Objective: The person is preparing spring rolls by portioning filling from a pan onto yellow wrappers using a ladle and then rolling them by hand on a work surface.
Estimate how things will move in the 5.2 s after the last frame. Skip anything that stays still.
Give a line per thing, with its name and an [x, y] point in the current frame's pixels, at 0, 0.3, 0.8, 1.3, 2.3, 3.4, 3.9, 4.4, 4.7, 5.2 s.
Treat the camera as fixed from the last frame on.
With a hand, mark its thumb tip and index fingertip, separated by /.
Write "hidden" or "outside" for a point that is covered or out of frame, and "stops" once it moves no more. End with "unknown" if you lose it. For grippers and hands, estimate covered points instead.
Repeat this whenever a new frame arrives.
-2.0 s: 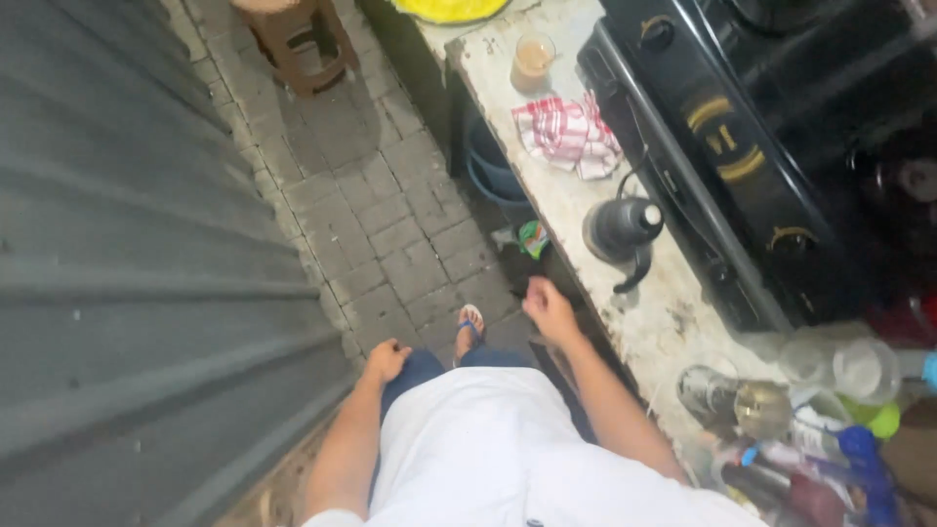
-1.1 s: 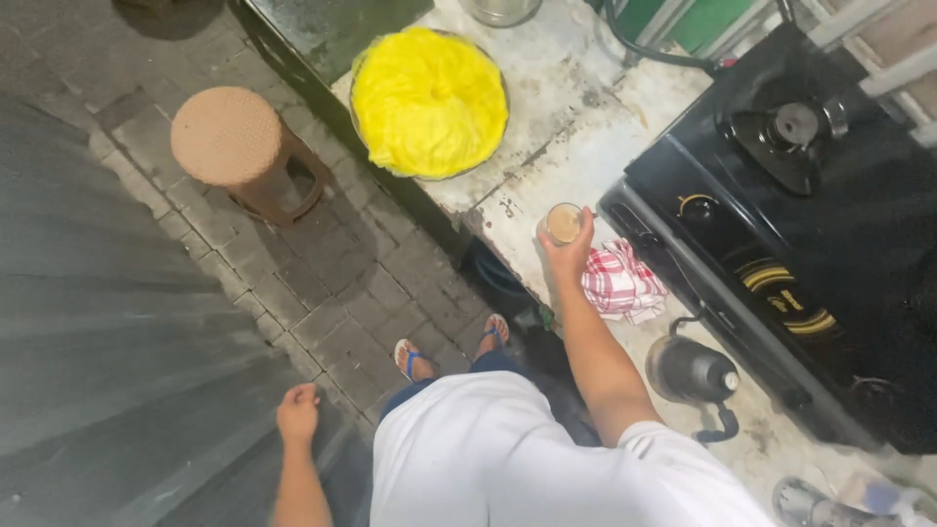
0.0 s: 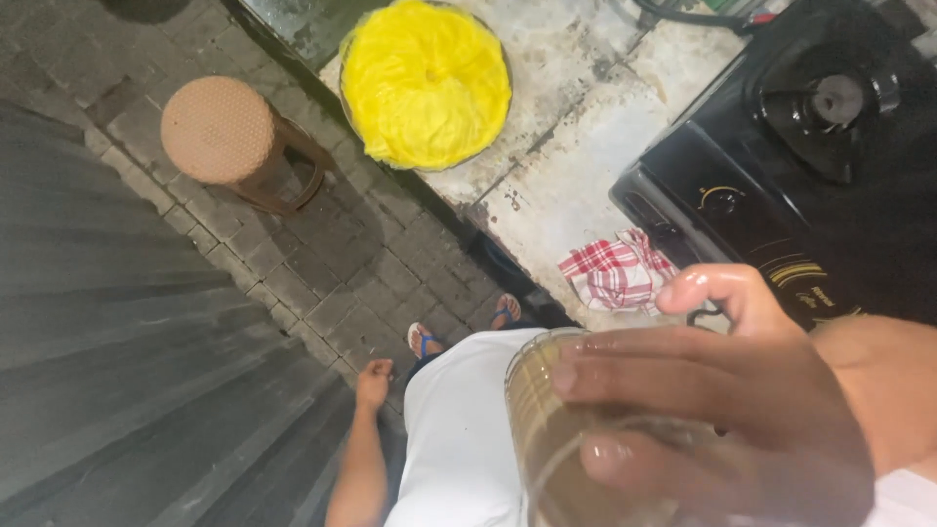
glass of milky coffee: [600, 439] [569, 450] [568, 467] [569, 468] [590, 476] [586, 488] [585, 482] [610, 470] [610, 488] [598, 498]
left hand: [388, 361]/[391, 360] [389, 407]/[390, 412] [380, 375]/[383, 375] [381, 392]/[380, 396] [384, 383]/[384, 387] stops
right hand: [620, 458]/[592, 437] [578, 478]/[560, 442] outside/[559, 469] [590, 453]/[553, 439] [611, 522]/outside outside/[586, 516] outside/[567, 502] [598, 495]/[582, 420] outside/[606, 503] outside/[589, 485]

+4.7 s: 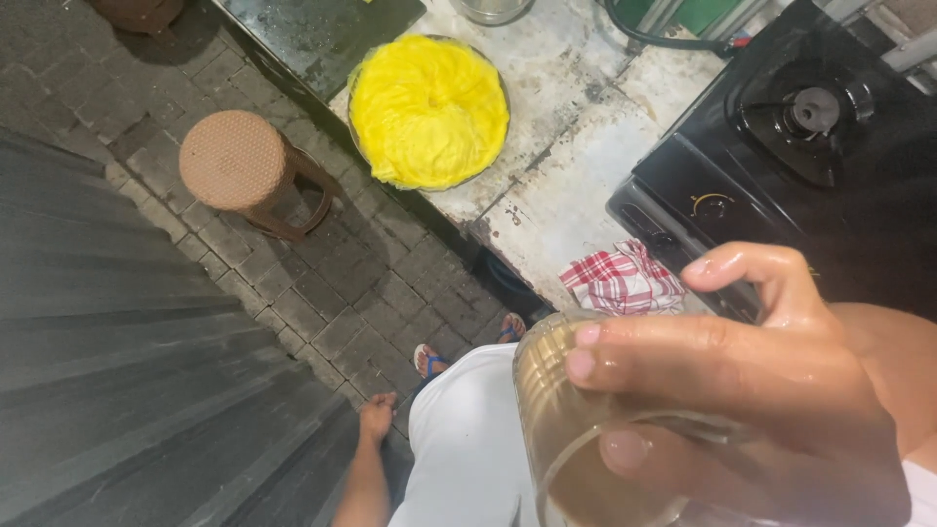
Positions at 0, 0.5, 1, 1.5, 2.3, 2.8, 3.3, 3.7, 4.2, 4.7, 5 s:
glass of milky coffee: [615, 425] [605, 439] [594, 437] [591, 436] [606, 336] [555, 231] [567, 229] [560, 243] stops
left hand: [393, 394]/[392, 398] [396, 395]/[395, 398] [397, 396]/[397, 401] [392, 398]/[394, 401] [397, 394]/[397, 396] [384, 399]/[383, 406] [330, 421]/[330, 426] [308, 344]/[309, 349] [211, 267]/[218, 276] [122, 132]/[126, 144] [231, 53]/[236, 59]
right hand: [610, 437]/[608, 406] [619, 482]/[594, 398] [637, 499]/[598, 426] [647, 494]/[587, 429] [604, 368]/[594, 283] [535, 245]/[564, 204] [535, 234]/[575, 207] [467, 282]/[482, 261] [347, 209]/[355, 209] [311, 198]/[315, 197] [283, 70]/[286, 63]

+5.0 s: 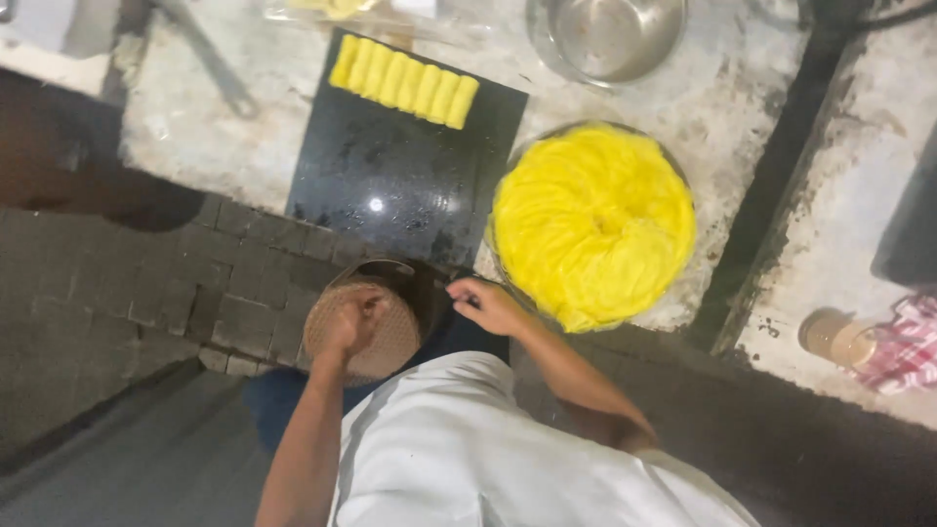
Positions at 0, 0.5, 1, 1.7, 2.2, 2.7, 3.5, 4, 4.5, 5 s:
round yellow wrapper: hidden hidden [632, 253] [632, 253] [632, 256] [666, 264] [447, 223] [402, 187] [384, 190] [385, 186]
left hand: [382, 302]/[378, 294] [387, 281]/[384, 268] [389, 276]/[387, 267] [536, 289]/[548, 275] [619, 265]/[610, 263] [675, 253]/[667, 251] [442, 198]/[447, 198] [356, 161]/[363, 166] [354, 198]/[362, 183] [386, 242]/[383, 234]
right hand: [459, 302]/[453, 287] [438, 254]/[432, 250] [592, 286]/[599, 285] [615, 278]/[616, 280] [603, 288]/[629, 282] [689, 293]/[693, 282] [487, 238]/[484, 229] [368, 219]/[363, 208] [373, 240]/[377, 226] [401, 232]/[402, 227]

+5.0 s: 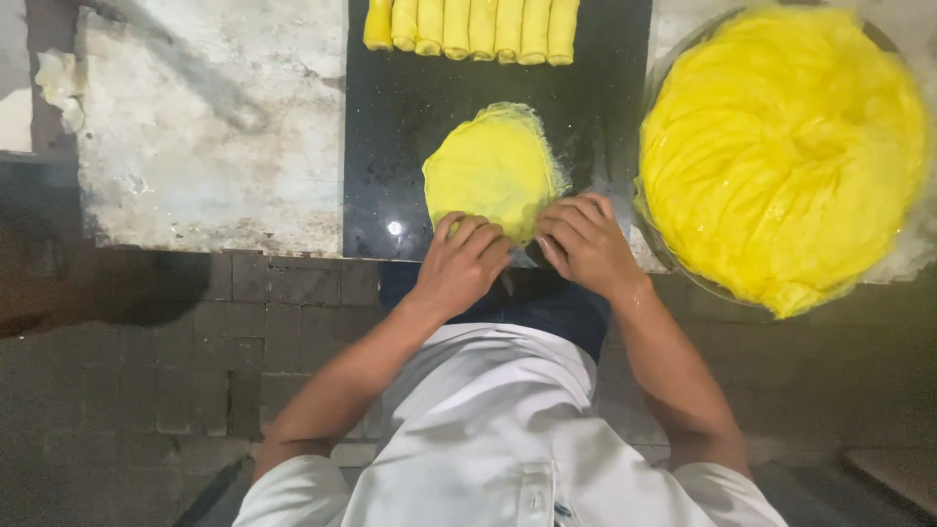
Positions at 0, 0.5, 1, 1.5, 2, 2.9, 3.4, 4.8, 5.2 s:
clear plastic bag of cheese: outside outside outside outside outside outside outside [290, 3] [290, 3]
left hand: [515, 256]/[508, 245] [478, 257]/[468, 245] [320, 11]/outside outside outside [214, 27]/[215, 6] [299, 39]/[292, 20] [309, 98]/[325, 77] [277, 274]/[291, 246]
right hand: [536, 234]/[535, 227] [580, 216]/[579, 207] outside outside outside outside outside [619, 234]/[614, 231] [620, 217]/[614, 212]

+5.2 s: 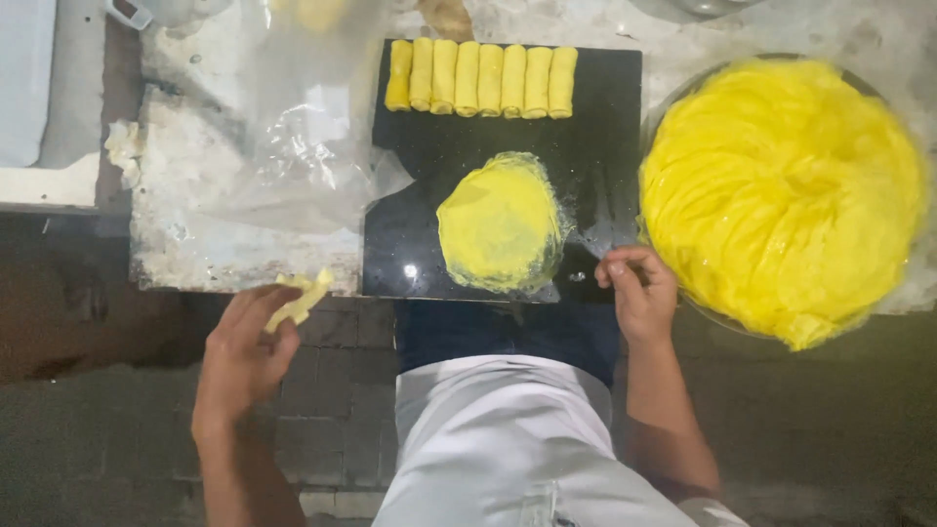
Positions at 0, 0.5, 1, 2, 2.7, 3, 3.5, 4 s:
bunch of pale cheese strips: [300, 299] [586, 207] [607, 176] [606, 172] [581, 138] stops
single pale cheese strip: hidden hidden hidden [549, 161] [516, 247] [508, 258] [504, 268] [495, 255]
left hand: [294, 314]/[308, 289] [562, 215]/[565, 174] [593, 174]/[608, 142] [541, 167]/[550, 152] [499, 263]/[504, 255] [498, 269]/[504, 253] [483, 277]/[497, 270] [479, 272]/[484, 249]
right hand: [614, 258]/[608, 253] [602, 228]/[609, 188] [609, 194]/[632, 168] [608, 191]/[635, 172] [521, 266]/[528, 238] [521, 271]/[520, 250] [514, 280]/[505, 268] [515, 275]/[508, 256]

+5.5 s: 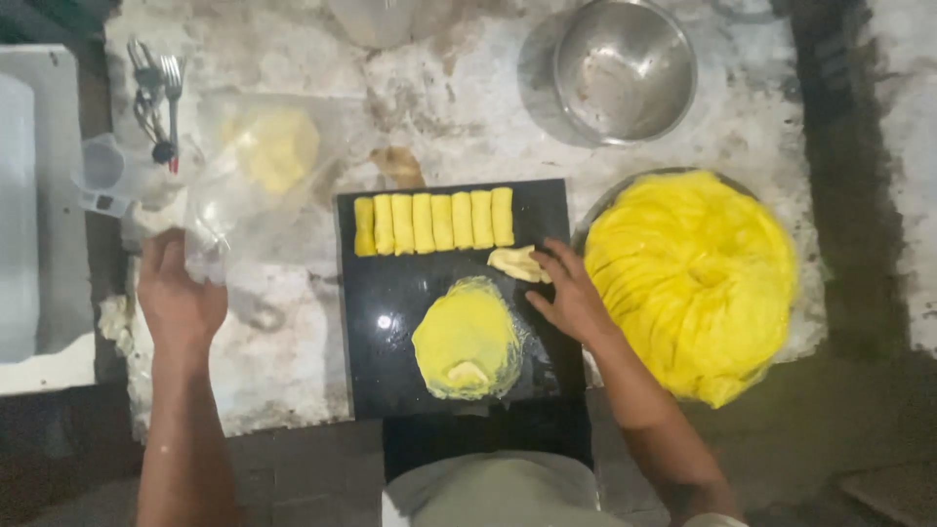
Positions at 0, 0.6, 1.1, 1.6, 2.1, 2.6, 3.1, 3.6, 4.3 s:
clear plastic bag of cheese: [256, 173] [378, 111] [368, 129] stops
left hand: [210, 248]/[197, 234] [461, 83]/[441, 75] outside outside outside outside outside outside outside
right hand: [531, 292]/[533, 255] [551, 324]/[554, 288] [463, 362]/[453, 341] [310, 403]/[309, 388] [217, 382]/[206, 378] outside outside outside outside

